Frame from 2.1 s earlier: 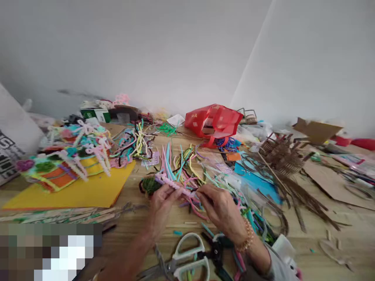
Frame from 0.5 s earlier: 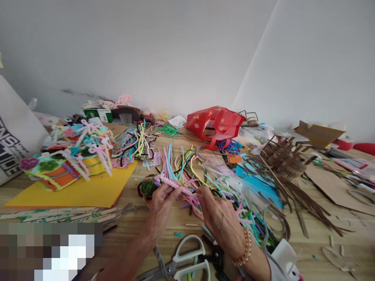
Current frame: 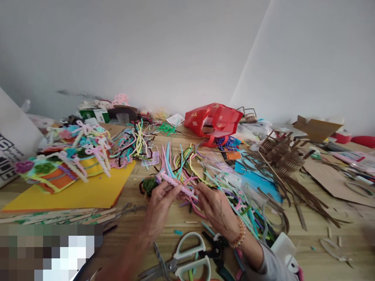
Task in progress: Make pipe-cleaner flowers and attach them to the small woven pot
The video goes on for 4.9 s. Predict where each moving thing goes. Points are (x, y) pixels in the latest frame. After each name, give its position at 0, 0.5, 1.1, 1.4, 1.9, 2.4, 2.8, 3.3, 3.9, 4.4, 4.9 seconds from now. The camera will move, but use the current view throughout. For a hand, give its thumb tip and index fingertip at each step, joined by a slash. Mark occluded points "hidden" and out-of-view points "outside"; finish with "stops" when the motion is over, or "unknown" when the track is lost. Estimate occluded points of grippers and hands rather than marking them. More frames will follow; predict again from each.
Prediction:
wooden stick wrapped in pink pipe cleaner: (186, 192) (185, 192) (187, 191) (191, 189) (195, 194) (194, 195) (195, 195) (196, 191) (190, 190) stops
lilac-pink pipe cleaner: (197, 208) (197, 209) (199, 211) (201, 215) (205, 216) (204, 215) (205, 216) (208, 215) (206, 213) (206, 213) (209, 214)
left hand: (183, 187)/(183, 186) (189, 194)/(190, 193) (187, 192)/(187, 196) (194, 199)/(194, 207) (192, 195)/(198, 194) (192, 195)/(193, 196) (196, 198)/(197, 197) (196, 192)/(197, 199) (197, 193)/(195, 195) (199, 196)/(195, 195) (196, 197)/(196, 197)
right hand: (198, 192)/(195, 199) (197, 194)/(194, 198) (195, 198)/(197, 206) (199, 194)/(199, 202) (200, 197)/(202, 205) (199, 198)/(199, 203) (198, 198)/(199, 204) (201, 193)/(203, 199) (200, 195)/(200, 200) (200, 194)/(198, 198) (200, 195)/(200, 200)

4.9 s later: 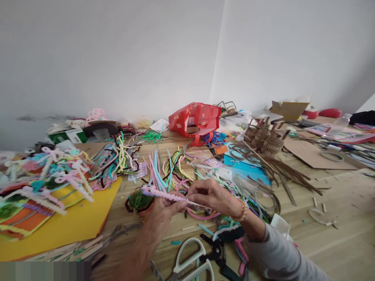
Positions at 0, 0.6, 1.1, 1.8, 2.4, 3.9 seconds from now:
wooden stick wrapped in pink pipe cleaner: (179, 199) (182, 198) (180, 196) (179, 192) (177, 191) (176, 195)
lilac-pink pipe cleaner: (200, 217) (200, 217) (197, 218) (207, 216) (202, 227) (190, 210)
left hand: (185, 202)/(185, 202) (186, 200)/(186, 203) (187, 198)/(185, 200) (184, 193)/(182, 196) (180, 192)/(181, 202) (184, 198)/(182, 197)
right hand: (188, 200)/(190, 205) (188, 198)/(192, 203) (188, 195)/(190, 202) (185, 194)/(186, 201) (182, 194)/(180, 205) (186, 191)/(194, 202)

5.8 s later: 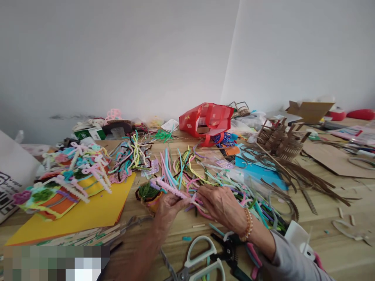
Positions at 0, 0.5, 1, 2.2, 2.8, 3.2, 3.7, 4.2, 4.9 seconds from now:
wooden stick wrapped in pink pipe cleaner: (185, 197) (185, 193) (185, 194) (184, 195) (185, 197) (185, 198) (184, 194) (178, 191) (182, 194)
lilac-pink pipe cleaner: (200, 205) (202, 210) (204, 210) (196, 198) (196, 201) (205, 216) (201, 226) (198, 226) (195, 198)
left hand: (191, 200)/(190, 199) (191, 196)/(189, 193) (190, 194)/(187, 194) (190, 197)/(190, 196) (192, 200)/(190, 197) (191, 201)/(191, 198) (188, 196)/(187, 195) (185, 193)/(183, 192) (190, 198)/(189, 197)
right hand: (198, 196)/(202, 203) (195, 193)/(204, 205) (194, 197)/(195, 210) (196, 197)/(202, 207) (193, 197)/(199, 206) (194, 204)/(196, 212) (191, 203)/(187, 216) (183, 209)/(184, 225) (195, 196)/(201, 211)

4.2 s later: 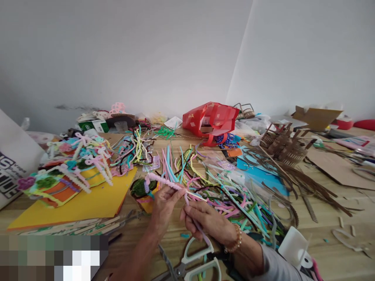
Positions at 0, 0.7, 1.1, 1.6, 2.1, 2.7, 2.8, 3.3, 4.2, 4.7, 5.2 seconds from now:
wooden stick wrapped in pink pipe cleaner: (179, 188) (183, 192) (182, 196) (178, 194) (175, 198) (172, 197) (173, 197) (168, 195) stops
lilac-pink pipe cleaner: (197, 225) (195, 196) (196, 199) (192, 200) (190, 206) (198, 209) (199, 212) (194, 207) (192, 205) (193, 204) (191, 202)
white-handled scissors: (190, 265) (190, 265) (190, 265) (190, 265) (190, 265) (190, 265) (190, 265) (188, 267) (186, 270) (194, 264) (205, 258)
left hand: (186, 191)/(184, 190) (191, 196)/(190, 195) (193, 201)/(190, 198) (185, 199)/(187, 202) (184, 203)/(182, 208) (179, 201)/(180, 200) (179, 201)/(179, 200) (175, 199)/(175, 200) stops
right hand: (184, 206)/(183, 222) (196, 195)/(201, 210) (194, 196)/(198, 212) (187, 202)/(186, 216) (187, 210)/(192, 222) (205, 207)/(208, 213) (207, 211)/(209, 216) (197, 260)/(194, 251) (196, 279)/(182, 260) (204, 269)/(192, 259) (222, 267)/(203, 256)

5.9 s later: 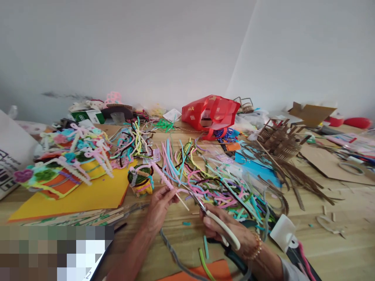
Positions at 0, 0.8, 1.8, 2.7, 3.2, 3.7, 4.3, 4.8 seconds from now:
wooden stick wrapped in pink pipe cleaner: (171, 187) (172, 187) (173, 189) (174, 190) (175, 192) stops
small colorful woven pot: (141, 180) (141, 180) (141, 180) (141, 180) (141, 180) (141, 180) (149, 178) (151, 177)
lilac-pink pipe cleaner: (187, 192) (186, 192) (189, 193) (191, 194) (193, 187) (193, 188) (193, 191) (195, 194)
white-handled scissors: (210, 215) (202, 211) (198, 206) (198, 206) (198, 204) (198, 204) (198, 212) (198, 213)
left hand: (177, 190)/(177, 191) (180, 192)/(179, 193) (180, 194)/(180, 196) (181, 195)/(181, 198) (183, 196)/(183, 198) (182, 197)/(184, 199) (184, 199)/(185, 202) (186, 199)/(187, 202)
right hand: (206, 222)/(203, 222) (195, 216)/(197, 218) (192, 207)/(196, 213) (193, 205)/(193, 212) (192, 204)/(193, 210) (192, 205)/(189, 209) (189, 208)/(186, 213) (189, 212)/(187, 212)

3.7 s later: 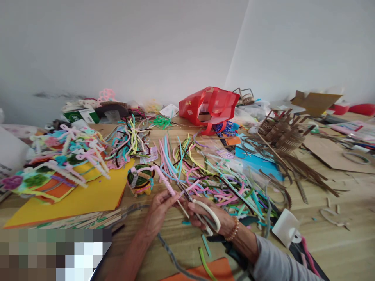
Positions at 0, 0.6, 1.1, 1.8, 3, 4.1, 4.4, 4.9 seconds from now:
wooden stick wrapped in pink pipe cleaner: (172, 192) (174, 194) (175, 192) (171, 191) (169, 188) (186, 181) (193, 194) (192, 199)
small colorful woven pot: (141, 180) (146, 178) (148, 177) (145, 177) (144, 178) (141, 195) (134, 219) (131, 215)
white-handled scissors: (196, 204) (197, 211) (197, 213) (197, 213) (207, 220) stops
left hand: (180, 196)/(182, 198) (182, 199)/(183, 201) (184, 199)/(185, 201) (180, 195)/(180, 198) (178, 194)/(179, 195) (203, 229)/(207, 223) (203, 219)/(209, 217) (196, 201)/(200, 204)
right hand: (190, 206)/(187, 210) (186, 210)/(185, 213) (186, 214)/(186, 211) (185, 215)/(187, 215) (175, 203)/(176, 196) (199, 183)/(204, 192) (203, 188)/(209, 198) (200, 193)/(204, 205)

